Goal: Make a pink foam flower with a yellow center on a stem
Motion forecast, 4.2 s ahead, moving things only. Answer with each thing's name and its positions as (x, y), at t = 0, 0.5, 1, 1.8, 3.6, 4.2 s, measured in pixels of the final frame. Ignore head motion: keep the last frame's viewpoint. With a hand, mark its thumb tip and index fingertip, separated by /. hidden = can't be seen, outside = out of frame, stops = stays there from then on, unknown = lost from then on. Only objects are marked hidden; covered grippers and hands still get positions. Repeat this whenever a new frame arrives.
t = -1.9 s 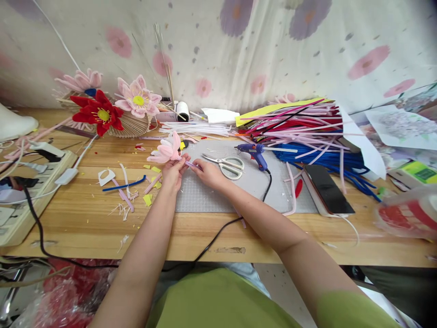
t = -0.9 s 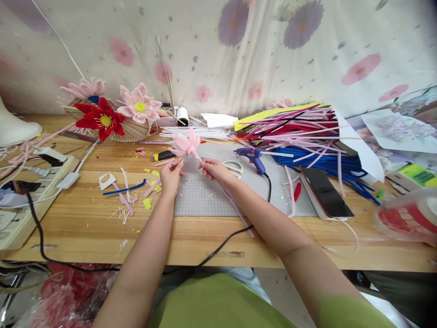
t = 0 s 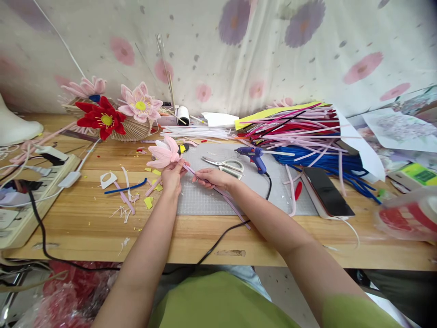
pink flower with long stem: (169, 154) (173, 152) (178, 150) (198, 141) (174, 132) (193, 150)
left hand: (185, 157)/(182, 162) (182, 157)/(184, 157) (186, 159)/(184, 161) (199, 152)/(200, 154) (169, 139)/(163, 141) (196, 157)/(196, 161)
right hand: (193, 174)/(193, 182) (196, 172)/(196, 178) (194, 166)/(195, 165) (196, 141)/(197, 129) (282, 135)/(276, 133) (279, 148)/(274, 147)

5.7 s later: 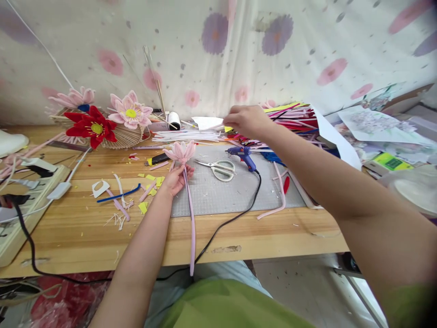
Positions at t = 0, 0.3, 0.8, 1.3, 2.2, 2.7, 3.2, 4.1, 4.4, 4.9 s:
pink flower with long stem: (182, 157) (185, 156) (187, 156) (185, 154) (161, 146) (168, 147) (178, 147) (183, 144) (178, 150) (185, 150)
pink pipe cleaner: (223, 125) (236, 159) (242, 163) (195, 162) (188, 163) (196, 160) (157, 150) (159, 152) (187, 119) (210, 145)
left hand: (185, 166)/(186, 165) (186, 166)/(188, 167) (185, 163)/(189, 169) (187, 165)/(186, 166) (167, 156)/(170, 155) (175, 155)/(174, 157) (183, 158)/(181, 158) (183, 166)/(180, 163) (180, 164)/(179, 161) (185, 162)/(186, 160)
right hand: (226, 126)/(225, 127) (193, 166)/(195, 166) (195, 166)/(195, 168) (194, 166)/(194, 168) (189, 164)/(188, 161) (185, 167)/(186, 170) (177, 157)/(180, 160) (169, 157)/(169, 162) (190, 152)/(188, 156) (200, 153)/(198, 152)

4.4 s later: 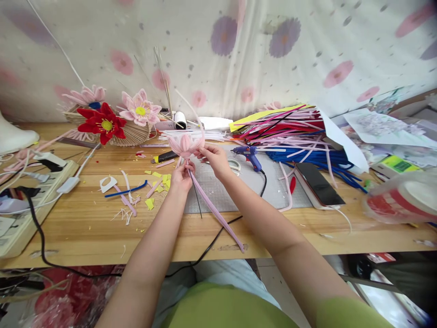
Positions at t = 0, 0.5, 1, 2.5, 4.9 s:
pink flower with long stem: (186, 148) (192, 147) (191, 148) (203, 147) (205, 142)
pink pipe cleaner: (196, 117) (217, 143) (209, 140) (170, 163) (153, 153)
left hand: (187, 162)/(186, 158) (193, 159)/(194, 158) (190, 158)/(193, 161) (202, 166)/(198, 168) (204, 168)/(199, 172)
right hand: (198, 149)/(196, 152) (207, 150)/(205, 149) (203, 147)/(203, 150) (181, 161)/(184, 162) (186, 154)/(185, 158)

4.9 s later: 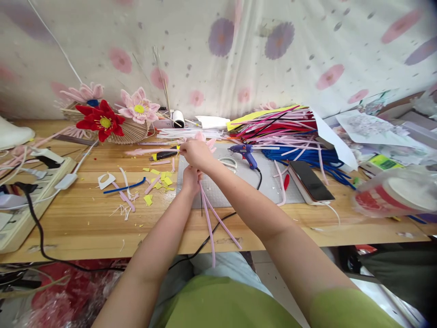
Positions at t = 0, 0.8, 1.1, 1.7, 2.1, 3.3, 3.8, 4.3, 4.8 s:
pink flower with long stem: (202, 140) (193, 141) (197, 142) (203, 139) (206, 137) (190, 137) (186, 142) (182, 146) (193, 142)
pink pipe cleaner: (152, 150) (220, 157) (215, 157) (188, 148) (170, 141) (203, 161) (191, 162) (178, 163) (219, 155)
left hand: (202, 165)/(197, 169) (198, 160)/(194, 162) (196, 159)/(194, 159) unknown
right hand: (183, 151)/(183, 155) (201, 159)/(198, 160) (192, 161)/(191, 169) unknown

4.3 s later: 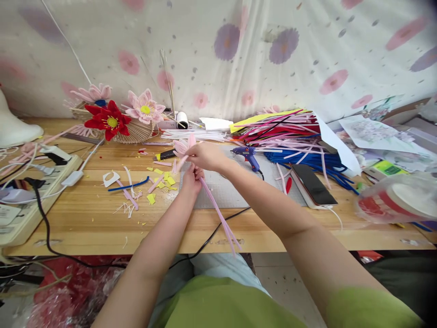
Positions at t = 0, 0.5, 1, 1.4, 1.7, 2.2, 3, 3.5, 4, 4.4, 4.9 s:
pink flower with long stem: (186, 147) (196, 143) (203, 143) (200, 145) (191, 145) (191, 144) (202, 142) stops
pink pipe cleaner: (181, 163) (222, 157) (209, 162) (188, 158) (191, 158) (203, 157) (203, 156) (203, 160) (194, 171) (188, 166) (194, 162)
left hand: (198, 162)/(196, 165) (201, 161)/(199, 162) (203, 158)/(205, 160) (204, 165)/(201, 165) (201, 160)/(200, 164) (194, 159)/(193, 160) (200, 160)/(205, 162) (205, 156)/(208, 164) (208, 158)/(207, 168) (208, 159)/(209, 164) (207, 158)/(208, 168)
right hand: (187, 157)/(190, 162) (207, 160)/(203, 161) (202, 167)/(204, 173) (196, 169)/(183, 164) (197, 153)/(190, 155) (208, 153)/(204, 154) (204, 151)/(201, 154) (200, 155)/(199, 156) (196, 156)/(201, 157) (201, 154)/(200, 157) (200, 155)/(204, 155)

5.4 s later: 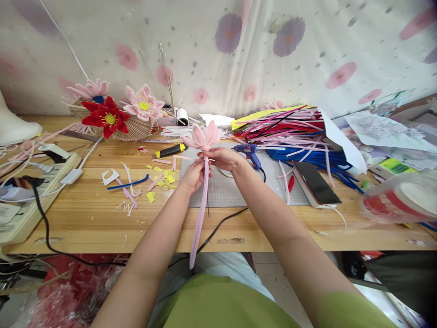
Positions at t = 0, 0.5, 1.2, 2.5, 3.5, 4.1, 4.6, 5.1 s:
pink flower with long stem: (206, 143) (201, 146) (197, 145) (197, 144) (204, 142) (203, 140) (199, 138) (195, 144)
pink pipe cleaner: (186, 158) (186, 151) (194, 159) (205, 158) (204, 154) (202, 152) (197, 154) (195, 154)
left hand: (208, 158)/(208, 162) (207, 165)/(208, 165) (198, 157)/(201, 159) (198, 159)/(199, 157) (203, 157)/(206, 156) (204, 155)/(204, 155) (202, 162)/(191, 148) (197, 156)/(181, 151)
right hand: (202, 154)/(203, 155) (199, 158)/(199, 160) (197, 155)/(201, 162) (206, 159)/(212, 162) (203, 154)/(205, 153) (201, 151)/(203, 149) (197, 153)/(197, 148) (199, 150)/(203, 156)

